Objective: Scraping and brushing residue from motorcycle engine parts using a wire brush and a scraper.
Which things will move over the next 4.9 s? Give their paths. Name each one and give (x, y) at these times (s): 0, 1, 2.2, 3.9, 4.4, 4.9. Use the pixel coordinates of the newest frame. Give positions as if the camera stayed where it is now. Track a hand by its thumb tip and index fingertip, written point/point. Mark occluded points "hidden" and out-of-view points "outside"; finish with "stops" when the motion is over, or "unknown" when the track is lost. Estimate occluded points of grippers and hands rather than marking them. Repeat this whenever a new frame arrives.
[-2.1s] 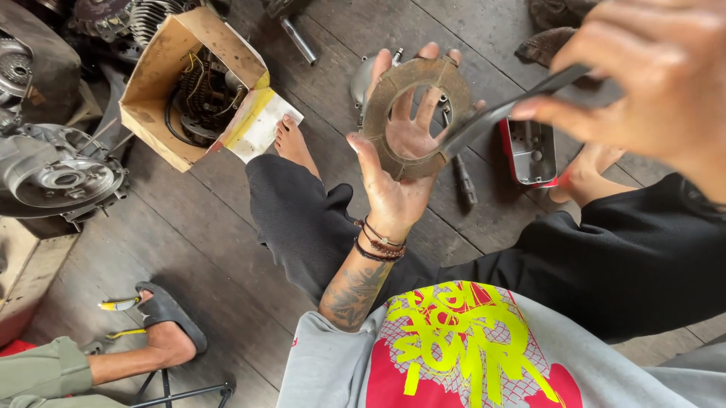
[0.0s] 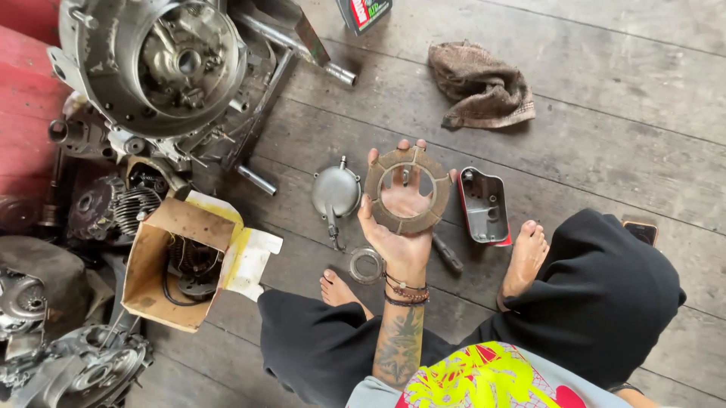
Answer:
brown clutch friction plate: (407, 190) (337, 319) (325, 302) (364, 236) (371, 237) (378, 243)
steel clutch ring plate: (365, 265) hidden hidden hidden hidden (362, 239)
black wire brush: hidden (467, 126) (448, 166) (488, 119) (494, 143) (492, 169)
left hand: (365, 196)/(371, 148) (299, 258)/(322, 171) (309, 251)/(317, 195) (351, 224)/(350, 223) (369, 250)/(350, 233) (357, 247)/(347, 240)
right hand: (707, 244)/(715, 233) (492, 112)/(482, 105) (456, 158)/(461, 148) (518, 116)/(520, 115) (510, 141)/(507, 133) (511, 168)/(505, 160)

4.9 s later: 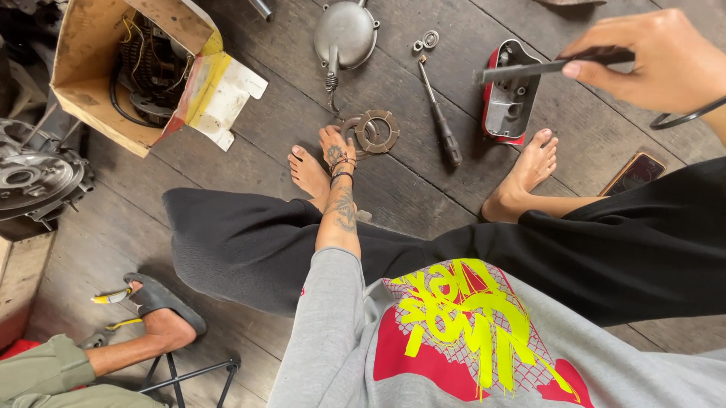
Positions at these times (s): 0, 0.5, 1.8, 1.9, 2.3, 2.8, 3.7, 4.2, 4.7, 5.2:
steel clutch ring plate: (354, 134) (351, 140) (351, 148) (343, 146) (351, 76) (435, 22) (450, 51) (462, 53) (455, 73) (466, 73)
black wire brush: (550, 67) (533, 79) (533, 89) (533, 87) (523, 59) (531, 66) (546, 81) (570, 15) (519, 25) (544, 8)
left hand: (347, 141)/(338, 130) (337, 139)/(331, 132) (340, 140)/(334, 128) (333, 141)/(329, 129) (358, 58)/(348, 63) (379, 40)/(406, 34) (368, 50)/outside (387, 55)/outside (387, 75)/outside (380, 77)/outside
right hand: (575, 69)/(572, 57) (558, 82)/(554, 68) (561, 88)/(556, 75) (562, 86)/(555, 74) (550, 66)/(545, 48) unknown

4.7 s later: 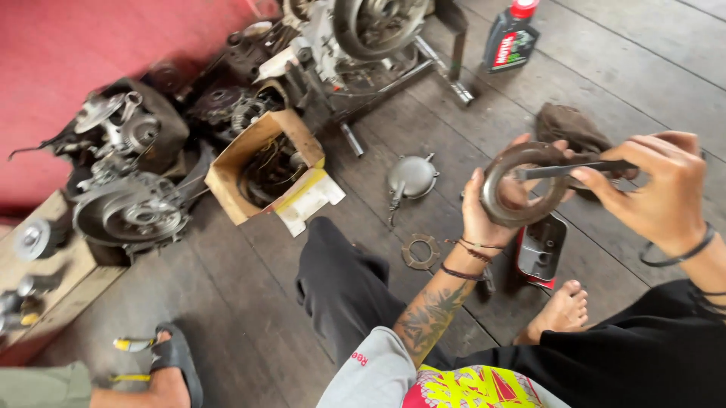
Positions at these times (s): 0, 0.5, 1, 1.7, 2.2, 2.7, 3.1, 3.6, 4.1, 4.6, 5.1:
steel clutch ring plate: (525, 184) (535, 183) (549, 187) (560, 198) (558, 200) (551, 193) (522, 179) (561, 189) (549, 197) (554, 196) (557, 207)
black wire brush: (573, 169) (591, 167) (597, 163) (584, 193) (621, 186) (602, 221) (629, 202) (657, 216) (643, 159) (624, 175) (595, 208)
left hand: (480, 169)/(532, 133) (480, 166)/(541, 128) (517, 172)/(562, 139) (499, 167)/(579, 155) (500, 174)/(583, 156) (537, 179)/(559, 139) (482, 152)/(516, 121) (517, 167)/(570, 168) (505, 164)/(566, 146) (522, 176)/(572, 160) (528, 182)/(583, 164)
right hand: (576, 170)/(608, 172) (599, 164)/(620, 168) (602, 163)/(624, 167) (589, 186)/(624, 189) (598, 187)/(650, 196) (580, 216)/(632, 224) (627, 197)/(675, 209) (612, 193)/(632, 191) (645, 171)/(655, 161) (609, 181)/(650, 187) (590, 197)/(628, 202)

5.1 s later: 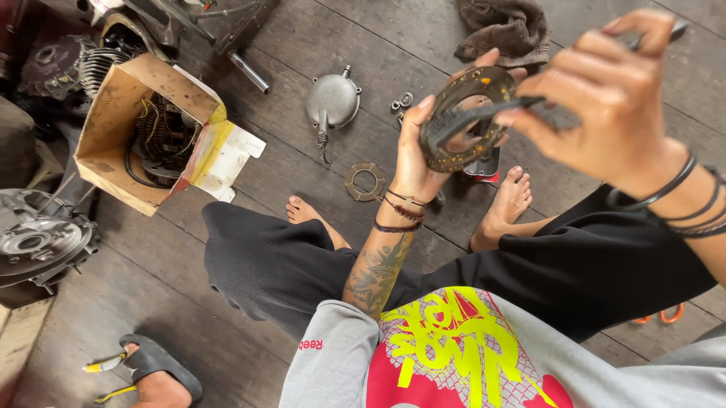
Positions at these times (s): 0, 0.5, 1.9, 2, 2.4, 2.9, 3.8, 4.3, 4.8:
steel clutch ring plate: (467, 119) (464, 109) (459, 101) (475, 105) (478, 112) (462, 107) (445, 103) (394, 99) (422, 101)
black wire brush: (507, 107) (504, 105) (555, 49) (537, 64) (522, 85) (537, 62) (498, 137) (505, 126) (556, 68)
left hand: (428, 98)/(485, 57) (423, 96)/(480, 42) (404, 102)/(463, 30) (419, 100)/(483, 34) (418, 99)/(485, 64) (382, 100)/(473, 38) (395, 92)/(445, 33) (345, 122)/(356, 42) (362, 121)/(395, 34)
right hand: (500, 95)/(539, 89) (494, 102)/(545, 98) (560, 51)/(609, 41) (532, 64)/(584, 56) (518, 83)/(568, 78) (522, 73)/(574, 72) (503, 135)/(551, 130) (507, 125)/(554, 122) (550, 77)/(599, 74)

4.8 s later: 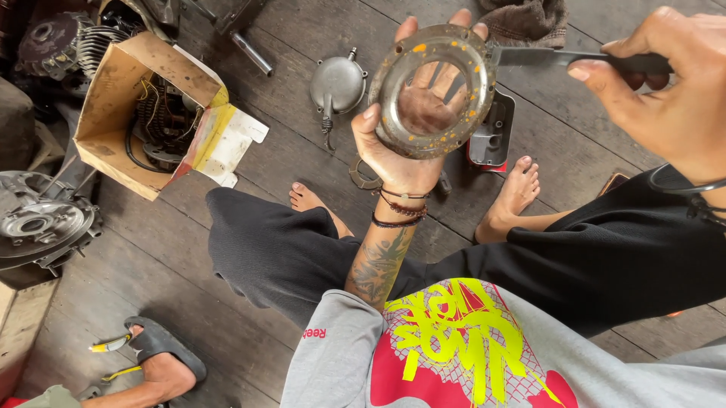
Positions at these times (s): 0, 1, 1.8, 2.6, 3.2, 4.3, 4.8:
steel clutch ring plate: (432, 92) (439, 97) (479, 113) (465, 106) (415, 92) (420, 98) (428, 99)
black wire brush: (573, 58) (547, 78) (511, 108) (509, 136) (536, 114) (530, 130) (567, 83)
left hand: (370, 112)/(405, 21) (383, 109)/(428, 25) (407, 87)/(493, 41) (425, 94)/(481, 32) (346, 92)/(396, 18) (350, 107)/(390, 24) (356, 109)/(402, 25)
right hand: (565, 67)/(618, 64) (556, 76)/(607, 75) (515, 104)/(560, 103) (516, 135)/(566, 128) (541, 111)/(586, 111) (540, 121)/(586, 114) (567, 95)/(614, 84)

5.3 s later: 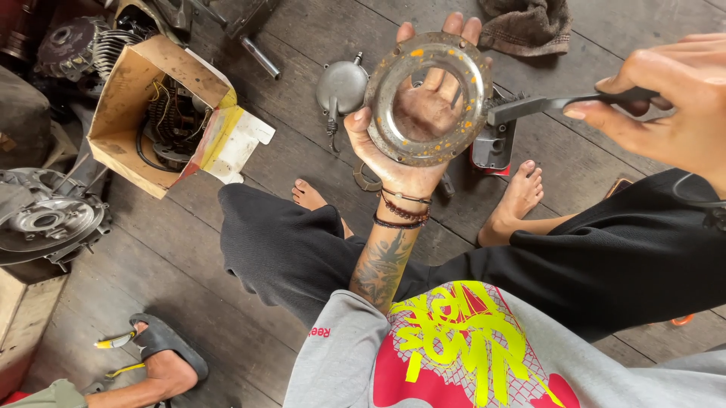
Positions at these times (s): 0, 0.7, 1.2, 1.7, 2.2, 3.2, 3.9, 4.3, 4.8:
steel clutch ring plate: (428, 100) (478, 99) (484, 100) (466, 96) (430, 91) (480, 107) stops
black wire brush: (564, 103) (581, 53) (568, 63) (573, 61) (535, 112) (548, 87) (569, 72) (562, 81) (574, 73)
left hand: (359, 111)/(406, 23) (423, 108)/(480, 19) (437, 88)/(496, 33) (411, 93)/(472, 22) (374, 89)/(415, 18) (432, 109)/(490, 33) (434, 116)/(501, 39) (432, 117)/(499, 39) (439, 116)/(504, 38)
right hand: (571, 103)/(620, 94) (592, 54)/(642, 56) (567, 62)/(620, 67) (575, 59)/(627, 61) (545, 105)/(594, 107) (555, 87)/(606, 87) (571, 79)/(623, 75) (571, 83)/(625, 78) (582, 77)/(634, 70)

